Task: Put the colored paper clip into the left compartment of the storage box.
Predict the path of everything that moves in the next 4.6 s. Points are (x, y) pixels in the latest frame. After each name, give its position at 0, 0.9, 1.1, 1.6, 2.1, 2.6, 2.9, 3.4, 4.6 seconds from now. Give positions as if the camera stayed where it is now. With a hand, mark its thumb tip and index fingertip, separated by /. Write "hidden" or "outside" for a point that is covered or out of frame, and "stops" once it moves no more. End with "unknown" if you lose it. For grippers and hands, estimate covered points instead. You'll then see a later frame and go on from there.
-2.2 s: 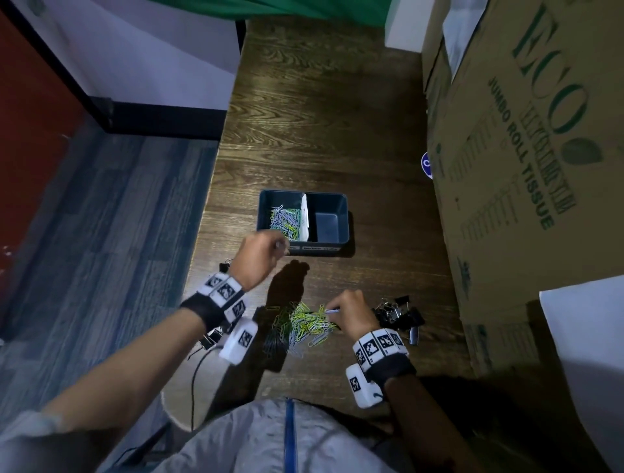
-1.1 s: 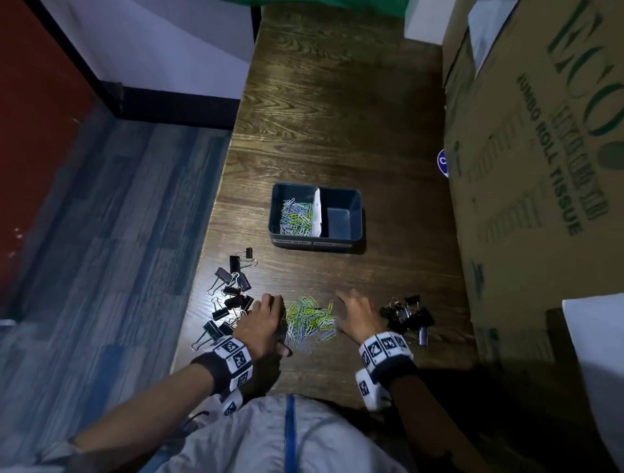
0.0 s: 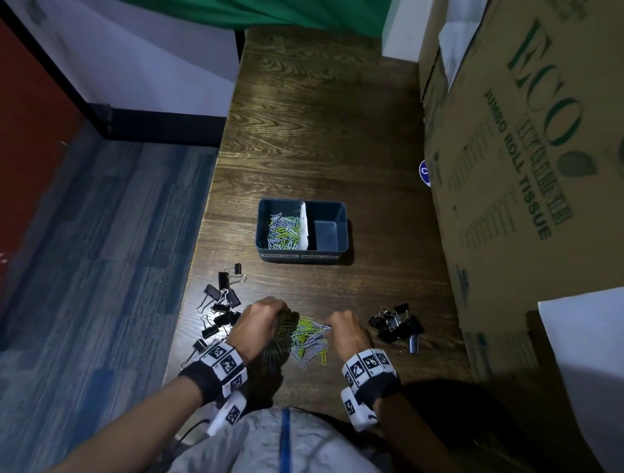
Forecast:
left hand: (273, 318)/(285, 312) (270, 308)/(279, 301) (273, 332)/(276, 319) (268, 355)/(277, 328) (290, 371)/(287, 316) (278, 345)/(289, 332) (273, 327)/(284, 327) (289, 226)/(286, 213) (292, 359)/(294, 308)
right hand: (331, 331)/(327, 327) (298, 230)/(297, 238) (299, 233)/(301, 222) (332, 359)/(321, 322) (307, 363)/(309, 312) (320, 339)/(309, 323) (325, 336)/(321, 341) (313, 306)/(314, 309) (315, 349)/(305, 314)

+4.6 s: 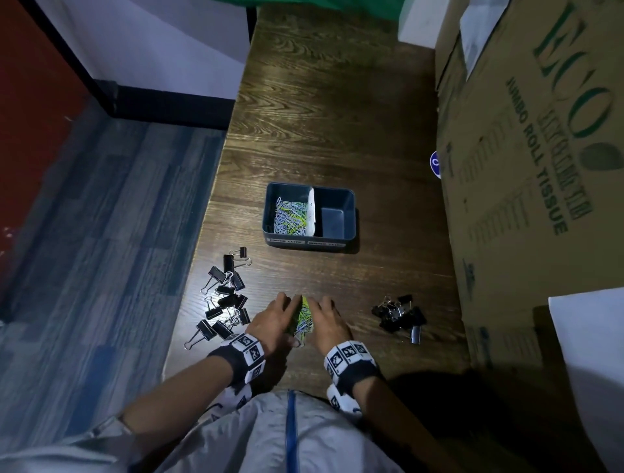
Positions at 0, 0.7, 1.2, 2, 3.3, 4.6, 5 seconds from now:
left hand: (294, 344)/(298, 293) (280, 308)/(290, 303) (292, 214)/(296, 206) (274, 330)/(286, 295) (278, 341)/(286, 309) (287, 274)/(292, 271) (293, 210)/(289, 202)
right hand: (317, 335)/(309, 301) (329, 318)/(324, 318) (326, 304)/(324, 308) (300, 251)/(301, 241) (320, 347)/(313, 309) (326, 314)/(322, 310) (315, 259)/(314, 259)

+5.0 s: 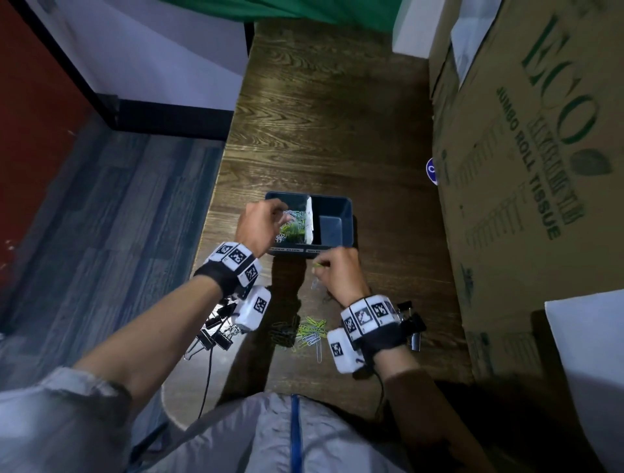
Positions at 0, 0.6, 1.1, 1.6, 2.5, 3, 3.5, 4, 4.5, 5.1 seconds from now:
left hand: (291, 218)/(286, 211) (276, 343)/(275, 324) (283, 338)/(286, 330) (287, 355)/(296, 316) (282, 236)/(287, 231) (271, 301)/(281, 291) (267, 341)/(272, 321) (279, 351)/(279, 309) (290, 336)/(289, 323) (277, 310)/(279, 309)
right hand: (313, 267)/(312, 267) (319, 301)/(314, 284) (322, 339)/(306, 319) (301, 357)/(305, 325) (328, 319)/(324, 326) (297, 223)/(304, 209) (329, 347)/(320, 326) (317, 343)/(310, 308) (308, 335)/(300, 323) (321, 330)/(320, 335)

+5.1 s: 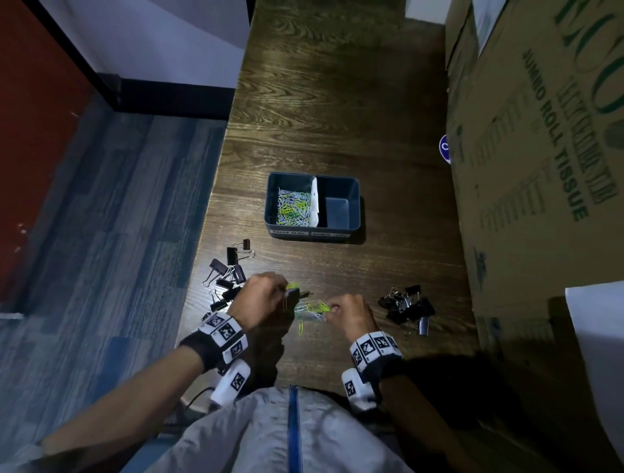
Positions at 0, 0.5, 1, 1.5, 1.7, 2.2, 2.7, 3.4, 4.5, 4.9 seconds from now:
small bunch of green paper clips: (322, 307) (310, 237) hidden hidden hidden hidden hidden hidden hidden hidden
small bunch of colored paper clips: (292, 289) (292, 209) hidden hidden hidden hidden hidden hidden hidden hidden
left hand: (282, 294)/(284, 293) (290, 215)/(285, 210) (278, 309)/(280, 292) (292, 328)/(298, 323) (299, 340)/(293, 309) (299, 324)/(297, 317) (283, 283)/(285, 279) (284, 248)/(288, 242) (295, 323)/(292, 318) (297, 329)/(294, 326)
right hand: (327, 314)/(326, 319) (311, 246)/(310, 247) (315, 249)/(315, 240) (322, 323)/(307, 311) (312, 329)/(313, 305) (317, 328)/(312, 327) (327, 324)/(327, 330) (312, 211)/(310, 213) (330, 327)/(327, 334) (325, 326)/(323, 328)

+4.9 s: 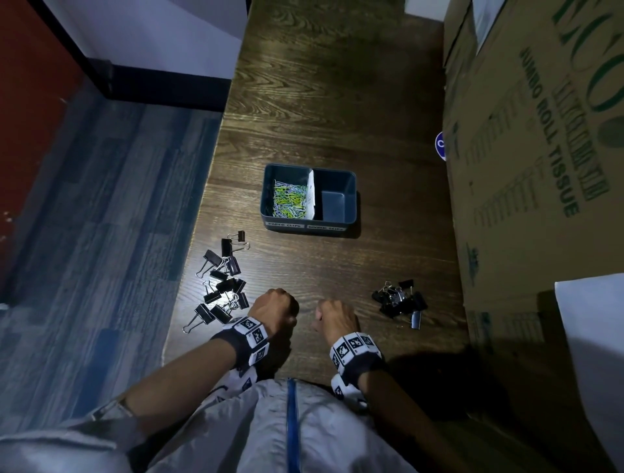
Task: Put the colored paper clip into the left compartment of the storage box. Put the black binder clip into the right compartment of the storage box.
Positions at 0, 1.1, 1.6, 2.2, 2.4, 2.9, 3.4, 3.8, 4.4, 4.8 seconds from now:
loose bunch of black binder clips: (221, 284) (221, 284) (230, 279) (265, 298) (262, 303) (283, 303) (294, 294) (300, 297) (298, 298) (305, 299)
tight bunch of black binder clips: (400, 299) (400, 299) (382, 287) (320, 292) (317, 292) (307, 299) (317, 298) (312, 295) (312, 289) (322, 286)
left hand: (291, 321)/(288, 318) (271, 208)/(274, 207) (255, 268)/(242, 233) (261, 301)/(249, 257) (223, 333)/(210, 271) (272, 318)/(276, 285) (290, 308)/(284, 254) (282, 314)/(308, 263) (298, 307)/(301, 257) (296, 297)/(304, 261)
right hand: (319, 319)/(317, 321) (368, 260)/(366, 258) (354, 293)/(381, 273) (320, 295)/(339, 259) (319, 307)/(342, 263) (315, 317)/(321, 273) (315, 320)/(342, 276) (313, 322)/(319, 277) (310, 305)/(316, 268) (318, 296)/(320, 272)

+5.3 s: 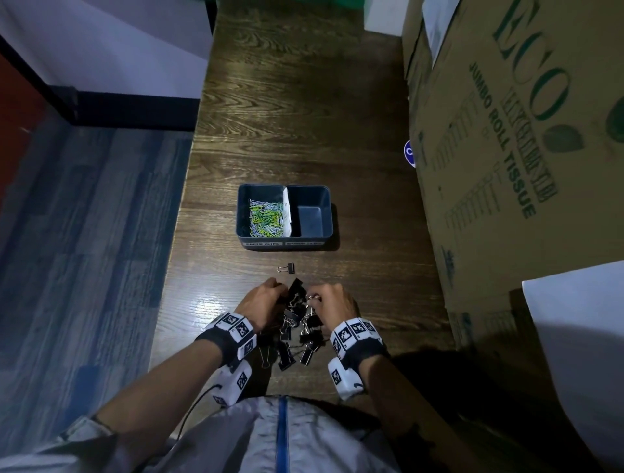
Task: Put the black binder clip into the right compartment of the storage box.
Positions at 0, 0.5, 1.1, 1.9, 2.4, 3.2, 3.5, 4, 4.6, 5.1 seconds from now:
black binder clip: (312, 299) (320, 219) (298, 218) (298, 218) (298, 218) (298, 218) (298, 218) (298, 218) (298, 218) hidden
black binder clip: hidden hidden hidden hidden (328, 302) (324, 217) (318, 212) stops
black binder clip: hidden hidden hidden hidden hidden hidden hidden hidden (325, 304) (330, 243)
black binder clip: hidden hidden hidden hidden hidden hidden hidden hidden (282, 302) (303, 216)
left hand: (283, 309)/(289, 295) (290, 285)/(291, 281) (291, 268)/(292, 261) (286, 308)/(297, 278) (296, 298)/(298, 298) (279, 262)/(284, 258) (275, 328)/(259, 283) (282, 337)/(289, 298) (278, 304)/(280, 306) (305, 221)/(302, 211)
right hand: (311, 298)/(306, 295) (314, 223)/(315, 211) (308, 308)/(306, 270) (305, 318)/(313, 296) (323, 302)/(320, 302) (320, 222)/(321, 214) (311, 313)/(314, 278) (306, 338)/(304, 300) (321, 306)/(317, 302) (321, 248)/(319, 239)

